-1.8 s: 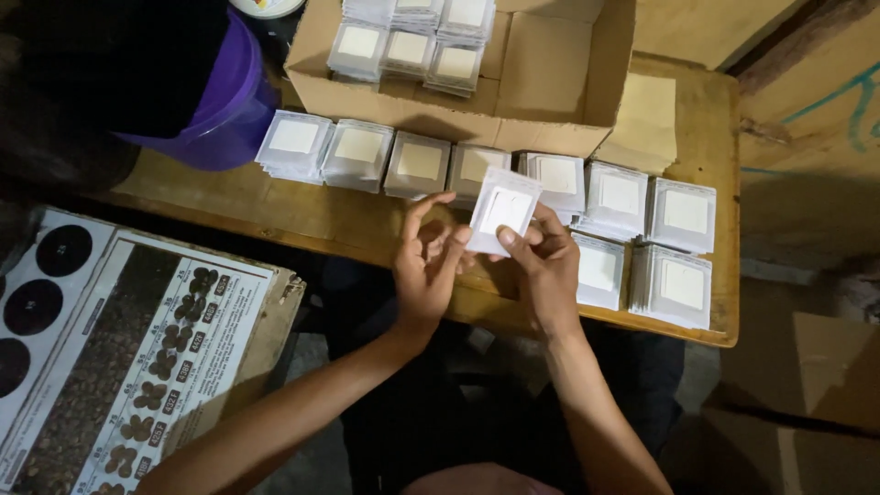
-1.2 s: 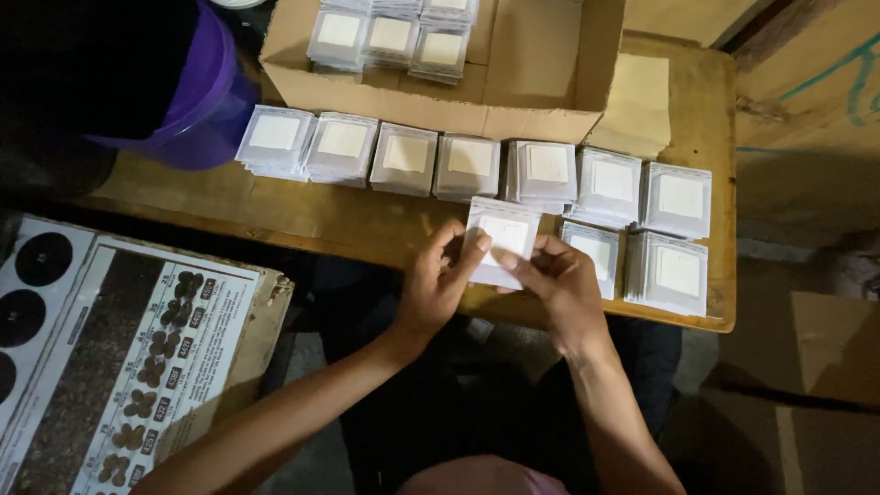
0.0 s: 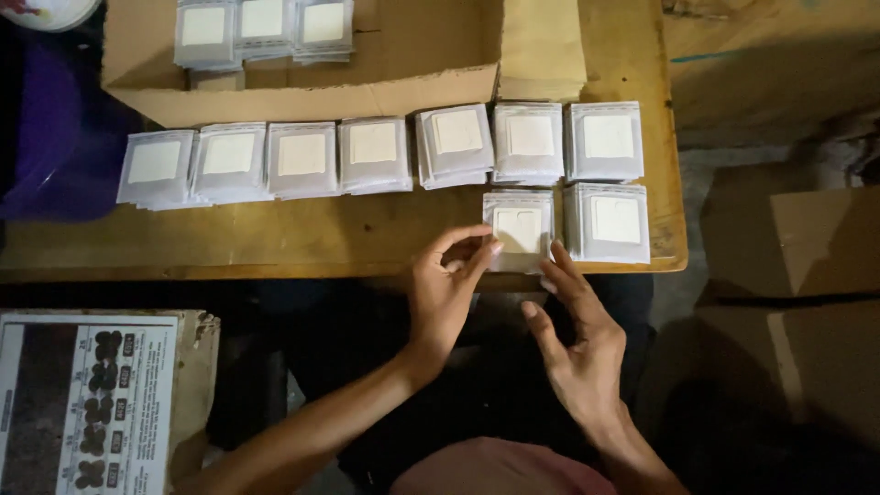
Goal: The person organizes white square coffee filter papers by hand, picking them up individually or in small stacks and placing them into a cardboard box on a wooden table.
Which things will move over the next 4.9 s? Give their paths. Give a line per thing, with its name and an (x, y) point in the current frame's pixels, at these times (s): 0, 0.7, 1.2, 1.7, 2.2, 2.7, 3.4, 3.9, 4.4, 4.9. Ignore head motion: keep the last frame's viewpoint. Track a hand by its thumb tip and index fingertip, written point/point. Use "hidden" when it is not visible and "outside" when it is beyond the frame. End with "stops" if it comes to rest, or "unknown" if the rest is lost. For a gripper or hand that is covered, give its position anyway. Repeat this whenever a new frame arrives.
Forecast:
left hand: (499, 246)/(494, 232) (509, 235)/(502, 223) (496, 243)/(492, 213) (509, 258)/(494, 228) (523, 268)/(504, 233) (511, 272)/(506, 239) (510, 270)/(505, 236) (473, 257)/(458, 214) (323, 83)/(300, 45) outside
right hand: (527, 306)/(542, 260) (527, 314)/(550, 257) (518, 310)/(550, 251) (516, 310)/(552, 250) (516, 306)/(551, 249) (515, 309)/(545, 255) (504, 310)/(532, 261) (532, 302)/(530, 293) (512, 101)/(547, 122) outside

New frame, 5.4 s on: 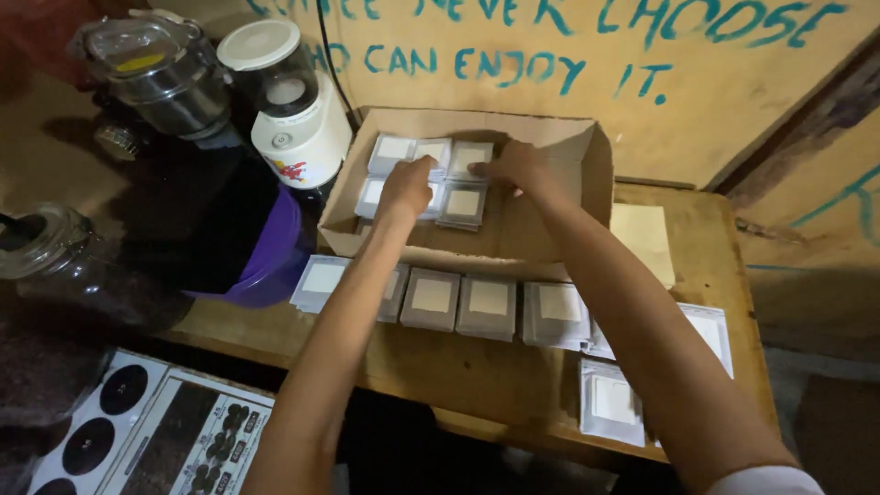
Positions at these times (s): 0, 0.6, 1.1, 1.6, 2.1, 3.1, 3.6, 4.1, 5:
white square coffee filter: (472, 159) (476, 149) (509, 251) (490, 344) (457, 371) (478, 369) (470, 358) (460, 373) (449, 385)
left hand: (425, 190)/(433, 168) (419, 155)/(428, 143) (501, 264)/(497, 250) (459, 317)/(467, 326) (430, 344)/(439, 357) (463, 366)/(460, 362) (462, 369)/(452, 359) (444, 353)/(443, 359) (435, 347)/(443, 348)
right hand: (466, 175)/(502, 171) (498, 164)/(511, 157) (508, 237)/(513, 228) (515, 297)/(506, 329) (472, 330)/(467, 351) (482, 345)/(480, 358) (474, 352)/(480, 346) (483, 355)/(483, 357) (477, 390)/(448, 371)

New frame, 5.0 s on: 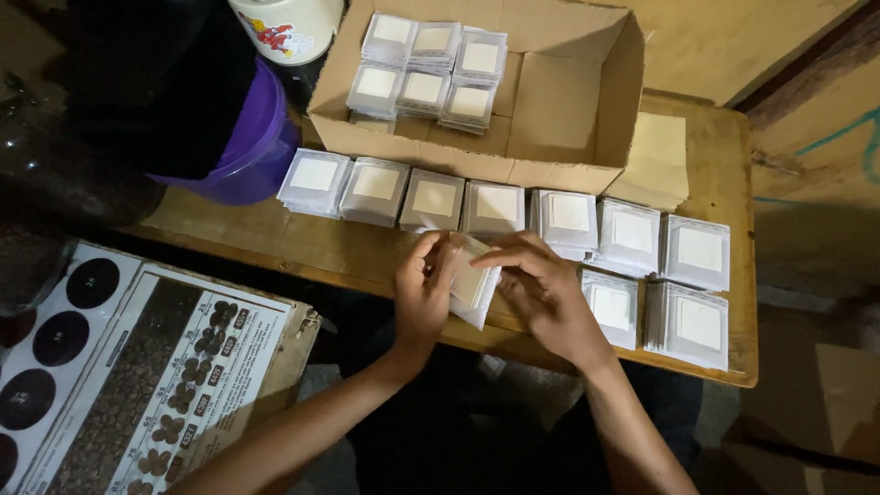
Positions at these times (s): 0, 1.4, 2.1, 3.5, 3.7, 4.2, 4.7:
white square coffee filter: (467, 281) (526, 271) (505, 228) (505, 283) (508, 286) (519, 261) (531, 273)
left hand: (454, 241)/(460, 244) (517, 292)/(494, 304) (484, 263)/(471, 232) (503, 273)/(481, 223) (499, 269)/(486, 226) (503, 274)/(484, 225) (511, 286)/(489, 232)
right hand: (501, 284)/(475, 262) (521, 236)/(523, 243) (505, 262)/(518, 236) (509, 267)/(512, 262) (530, 248)/(520, 274) (518, 270)/(529, 246) (523, 309)/(540, 262)

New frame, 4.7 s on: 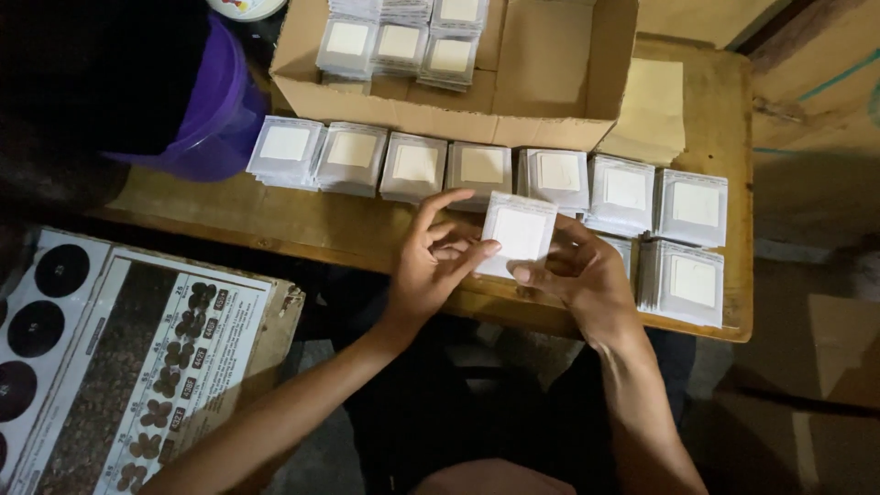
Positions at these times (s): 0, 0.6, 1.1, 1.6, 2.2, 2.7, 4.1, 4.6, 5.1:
white square coffee filter: (517, 237) (525, 247) (553, 286) (598, 271) stops
left hand: (495, 251)/(470, 195) (510, 264)/(491, 220) (549, 294)/(534, 272) (602, 275)/(587, 254) (614, 279)/(596, 261) (616, 272)/(596, 263) (605, 281)/(599, 255) (603, 290)/(593, 261) (583, 270)/(584, 229)
right hand: (509, 275)/(527, 224) (537, 275)/(560, 232) (596, 315)/(604, 314) (628, 334)/(649, 305) (622, 334)/(646, 301) (618, 334)/(648, 296) (618, 342)/(656, 297) (614, 333)/(659, 281) (610, 330)/(659, 275)

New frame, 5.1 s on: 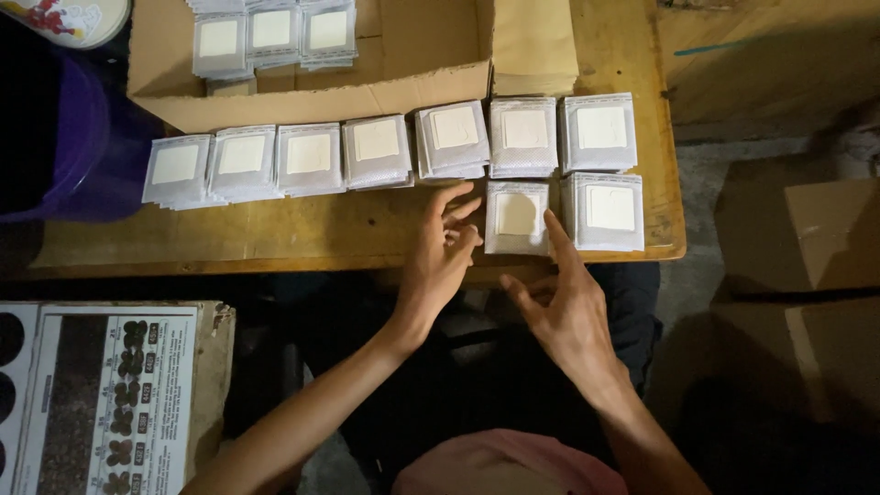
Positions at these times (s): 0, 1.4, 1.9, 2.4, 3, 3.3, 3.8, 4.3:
left hand: (472, 227)/(469, 185) (540, 258)/(536, 216) (540, 271)/(528, 209) (356, 120)/(329, 56) (216, 38)/(222, 29) (207, 36)/(207, 24) (168, 15)/(168, 6) outside
right hand: (510, 282)/(551, 215) (594, 233)/(637, 194) (630, 229)/(667, 186) (588, 118)/(612, 56) outside outside outside outside

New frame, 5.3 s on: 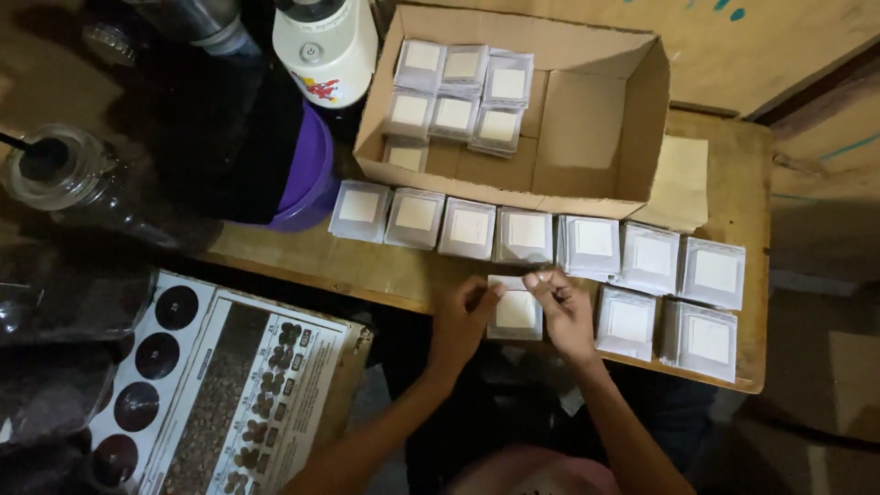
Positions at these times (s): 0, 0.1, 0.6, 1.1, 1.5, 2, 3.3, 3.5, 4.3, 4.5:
white square coffee filter: (514, 308) (512, 308) (497, 310) (505, 296) (513, 319) (509, 309) (506, 292) (508, 295) (503, 288) (499, 284)
left hand: (504, 284)/(500, 295) (499, 283)/(497, 295) (488, 282)/(482, 299) (494, 287)/(488, 289) (508, 296)/(501, 298) (492, 283)/(499, 289) (501, 285)/(489, 289) (502, 289)/(492, 290) (495, 286)/(482, 296) (490, 282)/(478, 296)
right hand: (526, 275)/(525, 290) (538, 271)/(529, 295) (505, 308)/(503, 299) (504, 304)/(515, 287) (512, 297)/(516, 296) (535, 282)/(528, 295) (503, 312)/(506, 314) (497, 309)/(502, 317) (498, 315)/(502, 300) (517, 301)/(511, 307)

